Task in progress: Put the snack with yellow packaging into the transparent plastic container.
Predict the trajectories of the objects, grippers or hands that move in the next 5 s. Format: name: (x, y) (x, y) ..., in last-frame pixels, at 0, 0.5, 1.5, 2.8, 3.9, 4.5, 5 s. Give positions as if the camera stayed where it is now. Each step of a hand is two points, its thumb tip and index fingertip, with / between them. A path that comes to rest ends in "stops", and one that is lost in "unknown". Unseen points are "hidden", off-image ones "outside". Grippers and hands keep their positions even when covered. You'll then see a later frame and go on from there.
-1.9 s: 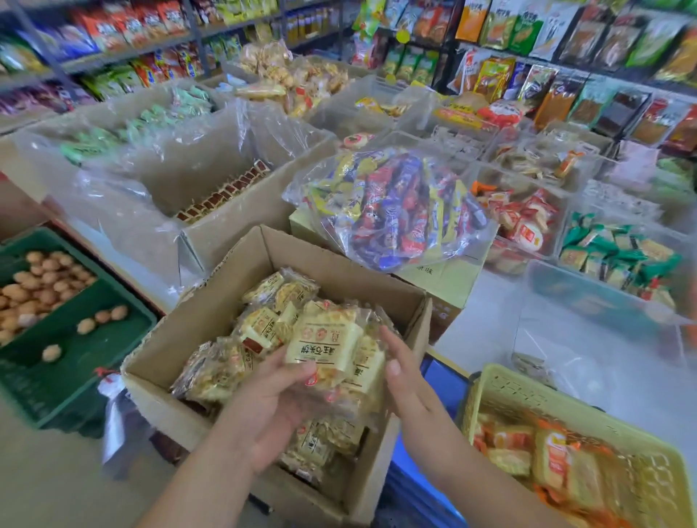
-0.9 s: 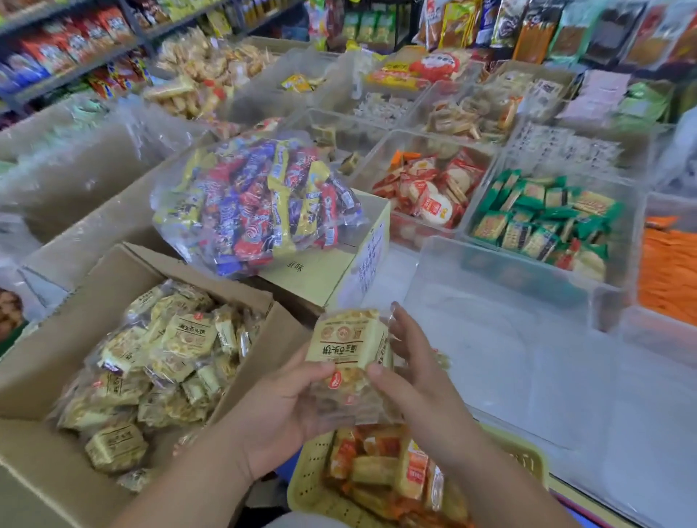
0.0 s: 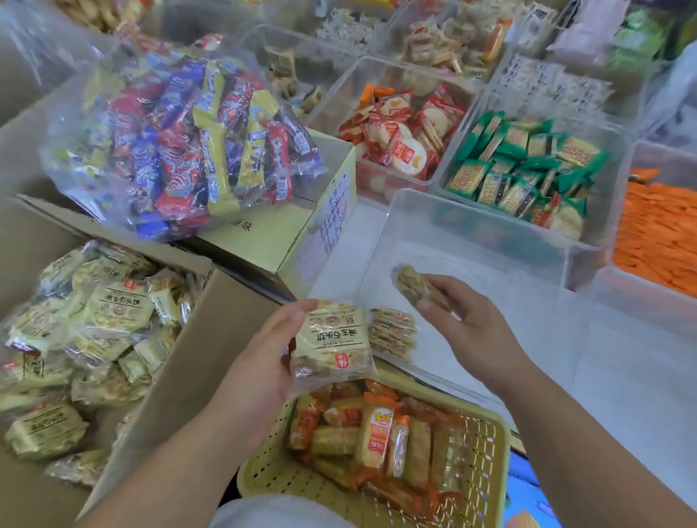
yellow snack packet: (419, 288) (389, 306) (393, 313) stops
yellow snack packet: (331, 341) (309, 338) (338, 361) (392, 295) stops
yellow snack packet: hidden hidden hidden (314, 348) (404, 278) (397, 285) (397, 282)
left hand: (303, 317)/(321, 307) (281, 322)/(297, 304) (322, 330)/(324, 302) (291, 339)/(295, 308) (378, 342)/(349, 288) (375, 339)/(348, 288) (380, 347)/(356, 293)
right hand: (416, 303)/(412, 283) (381, 304)/(383, 292) (341, 388)/(331, 336) (397, 289)/(397, 284) (404, 285)/(402, 267) (388, 290)/(386, 272) (385, 279)/(402, 259)

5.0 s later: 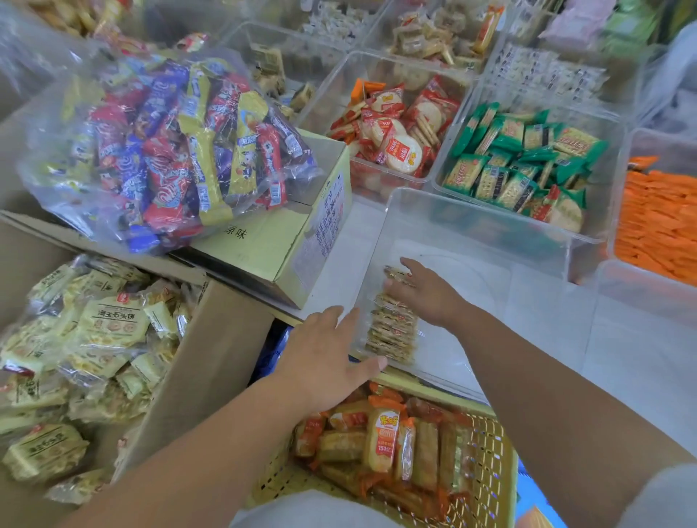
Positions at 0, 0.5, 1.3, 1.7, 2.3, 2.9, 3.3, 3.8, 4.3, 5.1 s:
yellow snack packet: hidden hidden hidden hidden (23, 391) outside outside outside (256, 466) (452, 244)
yellow snack packet: hidden hidden hidden hidden hidden hidden outside outside (203, 423) (324, 292)
left hand: (384, 353)/(356, 298) (115, 435)/(108, 386) (56, 333)/(69, 315) (96, 362)/(80, 331) (79, 410)/(68, 355) (46, 402)/(43, 347) outside outside/(59, 408) (232, 422)/(249, 379) (321, 289)/(312, 275)
right hand: (385, 282)/(401, 260) (230, 342)/(249, 306) (74, 449)/(129, 423) (73, 451)/(130, 430) (79, 451)/(139, 416) (89, 453)/(130, 386) outside/(83, 375) (66, 468)/(100, 410) (302, 401)/(324, 359) (449, 239)/(446, 237)

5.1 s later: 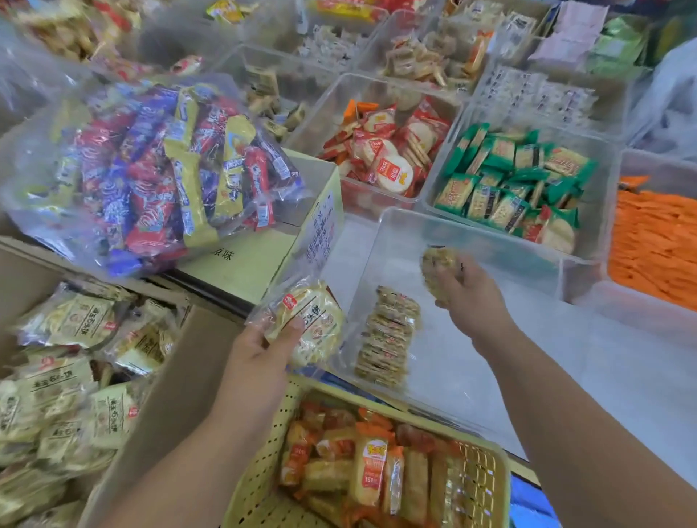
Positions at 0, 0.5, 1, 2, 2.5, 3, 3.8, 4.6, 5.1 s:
yellow snack packet: (440, 269) (391, 295) (390, 301) (390, 301) (390, 301) (390, 301) (390, 301) (390, 301) hidden
yellow snack packet: (306, 320) (294, 321) (282, 337) (424, 248) (390, 290) (392, 288) (398, 283) (398, 283) hidden
yellow snack packet: hidden hidden hidden (318, 349) (313, 345) (326, 337) (407, 258) (392, 275) (398, 279)
left hand: (303, 317)/(297, 301) (282, 318)/(285, 304) (278, 327)/(280, 318) (311, 353)/(307, 321) (305, 353)/(305, 318) (294, 330)/(312, 314) (375, 367)/(346, 301) (372, 365)/(348, 302) (360, 378)/(344, 313)
right hand: (438, 262)/(436, 259) (382, 285)/(383, 280) (372, 278)/(379, 271) (430, 252)/(425, 242) (384, 279)/(386, 275) (366, 345)/(353, 279) (406, 254)/(397, 231) (374, 273)/(387, 267) (370, 274)/(382, 249)

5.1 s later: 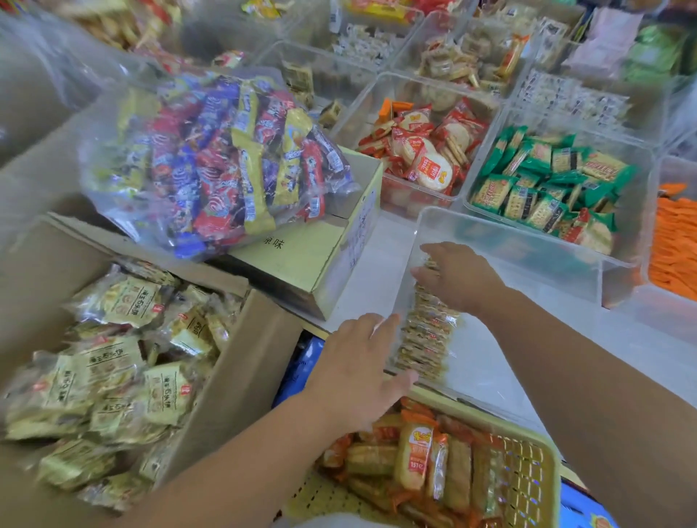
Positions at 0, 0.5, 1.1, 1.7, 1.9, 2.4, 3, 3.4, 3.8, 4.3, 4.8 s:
yellow snack packet: hidden (169, 394) (169, 394) (169, 394) (161, 392) (169, 386) (120, 407) (305, 386) (458, 290) (440, 254) (435, 257)
yellow snack packet: hidden hidden (113, 361) (63, 371) outside outside (30, 415) (239, 394) (367, 350) (400, 344) (396, 345)
yellow snack packet: hidden hidden hidden hidden outside outside (41, 492) (258, 470) (369, 397) (396, 386) (394, 386)
left hand: (414, 365)/(395, 303) (119, 387)/(100, 354) (105, 357)/(92, 337) (63, 372)/(57, 333) outside outside (59, 416)/(0, 359) (263, 404)/(231, 339) (362, 343)/(349, 292) (394, 341)/(386, 303) (386, 336)/(381, 300)
right hand: (413, 268)/(423, 245) (126, 446)/(156, 396) (117, 445)/(166, 407) (134, 438)/(165, 379) (125, 415)/(132, 355) (152, 419)/(144, 361) (30, 504)/(100, 396) (298, 445)/(301, 369) (472, 316)/(467, 292) (446, 249)/(457, 257) (442, 252)/(442, 254)

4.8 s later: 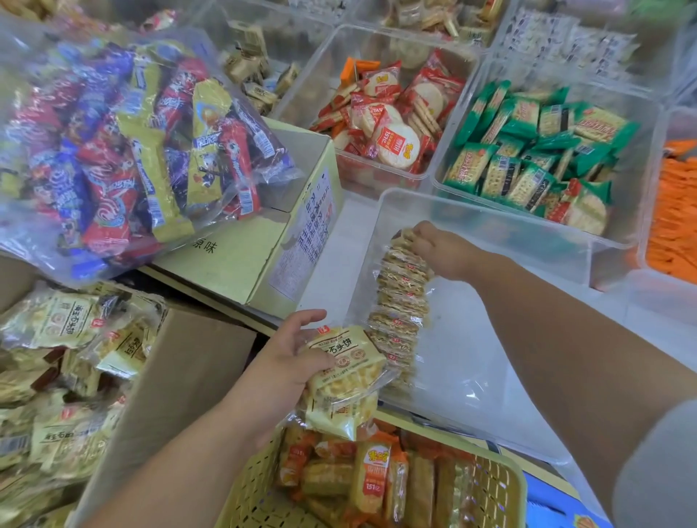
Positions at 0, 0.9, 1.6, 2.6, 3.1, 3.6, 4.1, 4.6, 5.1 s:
yellow snack packet: (345, 361) (338, 341) (399, 380) (491, 246) (428, 215) (413, 230) stops
yellow snack packet: (341, 412) (339, 401) (371, 416) (397, 299) (403, 294) (395, 304) (395, 307) (362, 350) (360, 355)
left hand: (333, 352)/(328, 308) (341, 348)/(294, 288) (405, 449)/(394, 362) (398, 279)/(412, 239) (418, 270)/(430, 256) (403, 273)/(414, 266) (385, 279)/(413, 234) (347, 334)/(360, 276) (351, 338)/(353, 280)
right hand: (411, 239)/(414, 240) (422, 266)/(425, 252) (408, 385)/(431, 345) (489, 260)/(487, 237) (445, 226)/(435, 201) (435, 240)/(419, 222) (417, 242)/(413, 219) (421, 216)/(431, 250) (422, 215)/(428, 248)

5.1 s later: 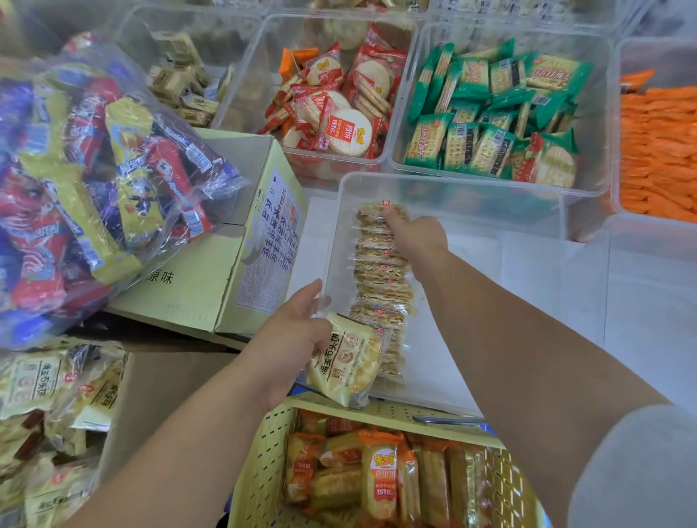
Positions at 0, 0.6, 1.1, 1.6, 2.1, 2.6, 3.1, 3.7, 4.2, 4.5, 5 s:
yellow snack packet: (344, 359) (337, 359) (337, 343) (397, 362) (444, 367) (437, 372) (425, 378) (417, 376) hidden hidden hidden
left hand: (329, 345)/(325, 282) (310, 353)/(331, 289) (311, 342)/(303, 274) (407, 373)/(377, 294) (446, 387)/(440, 343) (369, 369)/(313, 301) (365, 370)/(316, 304) (342, 393)/(308, 320) (13, 522)/outside outside outside
right hand: (387, 200)/(401, 232) (403, 226)/(388, 230) (413, 229)/(430, 222) (374, 439)/(389, 327) (450, 368)/(443, 361) (461, 370)/(468, 390) (428, 375)/(421, 364) (425, 373)/(417, 358) (106, 522)/(102, 470) outside outside/(94, 519)

